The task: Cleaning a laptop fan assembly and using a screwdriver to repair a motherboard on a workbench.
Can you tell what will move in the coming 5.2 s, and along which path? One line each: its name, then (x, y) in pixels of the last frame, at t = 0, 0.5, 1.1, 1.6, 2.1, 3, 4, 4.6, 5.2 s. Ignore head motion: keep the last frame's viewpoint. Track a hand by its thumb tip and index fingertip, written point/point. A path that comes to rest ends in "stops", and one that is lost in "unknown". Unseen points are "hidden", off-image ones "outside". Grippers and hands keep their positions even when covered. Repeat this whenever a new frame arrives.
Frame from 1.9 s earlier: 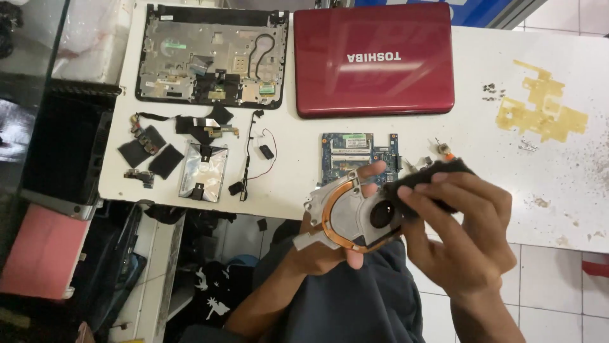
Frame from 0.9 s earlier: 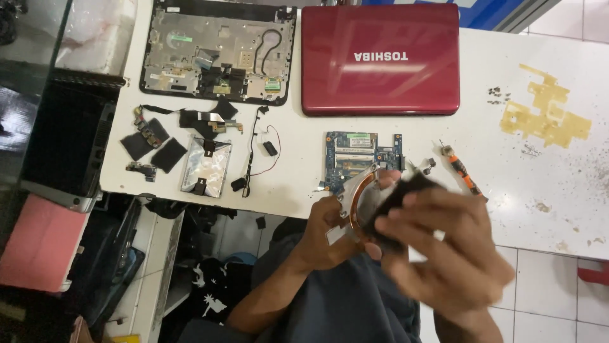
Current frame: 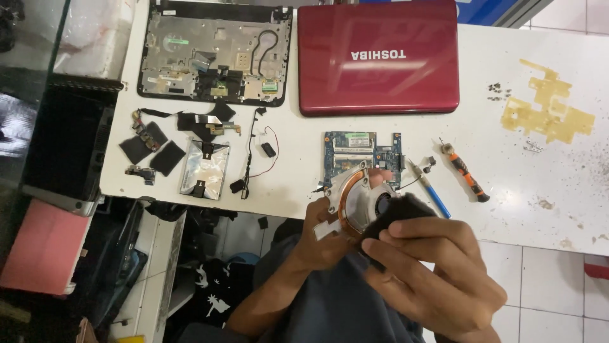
laptop fan and heatsink assembly: (361, 202) (365, 219) (363, 233) (335, 237) (363, 201) (371, 207) (364, 204) (361, 205) (362, 213)
black cleaning sponge: (396, 219) (417, 203) (402, 186) (371, 210) (375, 220) (371, 224) (385, 215) (371, 225) (363, 260)
left hand: (365, 226)/(376, 178) (355, 217)/(389, 199) (371, 268)/(377, 241) (367, 277)/(370, 257) (366, 264)/(361, 248) (368, 248)/(373, 225) (372, 207)/(393, 194) (375, 244)/(362, 237) (372, 228)/(374, 205)
right hand: (364, 242)/(363, 240) (401, 227)/(397, 232) (388, 210)/(376, 201) (372, 233)/(361, 220) (374, 266)/(366, 242) (367, 261)/(349, 240) (371, 247)/(359, 234) (365, 249)/(357, 241) (372, 251)/(365, 249)

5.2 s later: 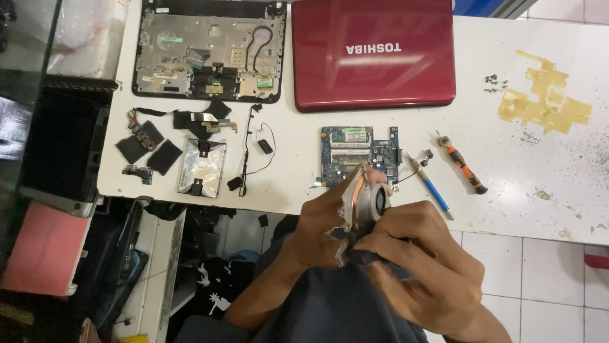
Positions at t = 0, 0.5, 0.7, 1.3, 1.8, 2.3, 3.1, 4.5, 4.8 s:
laptop fan and heatsink assembly: (361, 210) (356, 211) (351, 205) (369, 218) (368, 220) (363, 212) (382, 241) (368, 178) (362, 178)
black cleaning sponge: (362, 255) (358, 254) (358, 248) (413, 209) (401, 198) (384, 218) (407, 175) (381, 195) (381, 183)
left hand: (371, 223)/(372, 201) (363, 224)/(369, 206) (364, 205)/(365, 178) (372, 266)/(393, 189) (372, 265)/(380, 238) (365, 268)/(388, 222) (366, 281)/(396, 211) (364, 231)/(361, 231) (359, 230)/(343, 224)
right hand: (370, 246)/(364, 244) (370, 245)/(361, 243) (368, 242)/(360, 239) (408, 214)/(406, 213) (393, 249)/(378, 225) (379, 250)/(371, 236) (381, 224)/(382, 206) (390, 213)/(379, 195) (401, 215)/(373, 205)

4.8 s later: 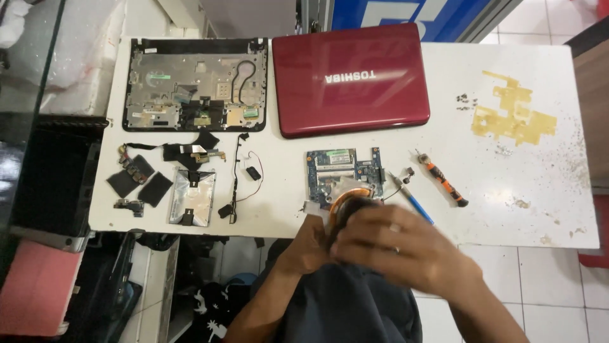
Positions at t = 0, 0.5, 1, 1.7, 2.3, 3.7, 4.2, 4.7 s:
laptop fan and heatsink assembly: (343, 204) (346, 253) (339, 223) (333, 216) (330, 224) (342, 232) (332, 224) (321, 212)
black cleaning sponge: (352, 213) (359, 204) (364, 217) (404, 196) (377, 230) (409, 192) (398, 202) (389, 194)
left hand: (343, 254)/(327, 249) (347, 265)/(352, 248) (342, 265)/(359, 229) (339, 251)/(346, 190) (325, 264)/(345, 197) (346, 268)/(346, 206) (345, 257)/(336, 195) (328, 252)/(330, 197)
right hand: (371, 243)/(347, 234) (363, 223)/(347, 211) (358, 224)/(355, 227) (385, 218)/(379, 216) (380, 239)/(372, 237) (393, 205)/(389, 203) (392, 204)/(384, 198) (377, 216)/(373, 215)

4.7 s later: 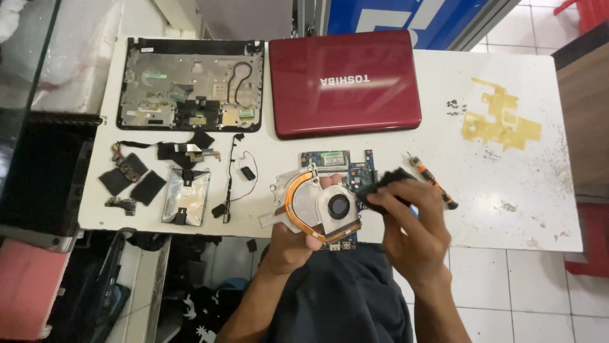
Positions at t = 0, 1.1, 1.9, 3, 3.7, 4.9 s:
laptop fan and heatsink assembly: (318, 206) (345, 186) (313, 201) (332, 195) (334, 193) (337, 190)
black cleaning sponge: (385, 187) (378, 225) (385, 230) hidden hidden (454, 199)
orange and black screwdriver: (432, 182) (432, 182) (432, 182) (434, 179) (469, 169) (463, 209)
left hand: (324, 245)/(328, 191) (355, 218)/(328, 180) (285, 231)/(318, 173) (291, 192)/(340, 171) (299, 189)/(344, 165) (341, 208)/(352, 189)
right hand: (374, 209)/(369, 208) (361, 213)/(365, 206) (413, 217)/(383, 204) (441, 185)/(440, 189) (469, 187)/(463, 188) (483, 228)/(472, 221)

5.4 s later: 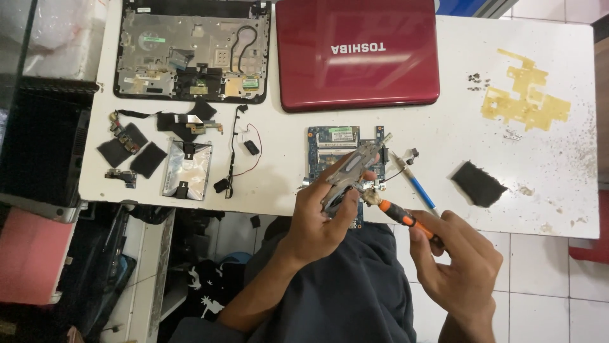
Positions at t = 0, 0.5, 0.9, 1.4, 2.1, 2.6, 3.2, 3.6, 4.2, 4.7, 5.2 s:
orange and black screwdriver: (403, 217) (401, 217) (388, 223) (388, 220) (401, 222) (398, 218) (391, 209) (390, 207) (394, 197) (400, 200) (401, 201)
left hand: (356, 193)/(365, 160) (357, 193)/(371, 170) (357, 198)/(361, 160) (355, 197)/(362, 160) (351, 198)/(365, 164) (350, 195)/(366, 165) (347, 192)/(363, 170) (348, 190)/(363, 167) (350, 189)/(364, 165) (350, 186)/(364, 157) (351, 190)/(365, 159)
right hand: (416, 225)/(412, 223) (414, 225)/(409, 223) (405, 228)/(381, 239) (396, 232)/(395, 220) (393, 235)/(408, 216) (388, 234)/(409, 208) (398, 220)/(405, 211) (400, 216)/(403, 205) (400, 212)/(410, 196) (398, 213)/(410, 193) (406, 211)/(410, 204)

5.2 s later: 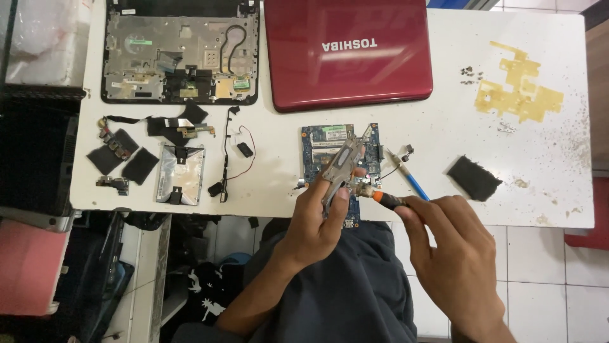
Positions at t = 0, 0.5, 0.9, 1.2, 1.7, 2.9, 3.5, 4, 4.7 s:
laptop fan and heatsink assembly: (341, 170) (342, 168) (342, 167) (335, 171) (338, 167) (335, 159) (329, 157) stops
orange and black screwdriver: (395, 203) (397, 198) (402, 196) (420, 198) (405, 202) (404, 229) (401, 226) stops
left hand: (345, 192)/(357, 160) (345, 191)/(358, 163) (346, 190)/(355, 159) (336, 187)/(329, 152) (350, 184)/(354, 174) (336, 193)/(346, 150) (335, 196)/(345, 155) stops
right hand: (401, 211)/(404, 205) (400, 203)/(404, 189) (405, 200)/(412, 186) (423, 201)/(422, 194) (406, 205)/(404, 198) (394, 231)/(401, 219) (393, 226)/(399, 217) stops

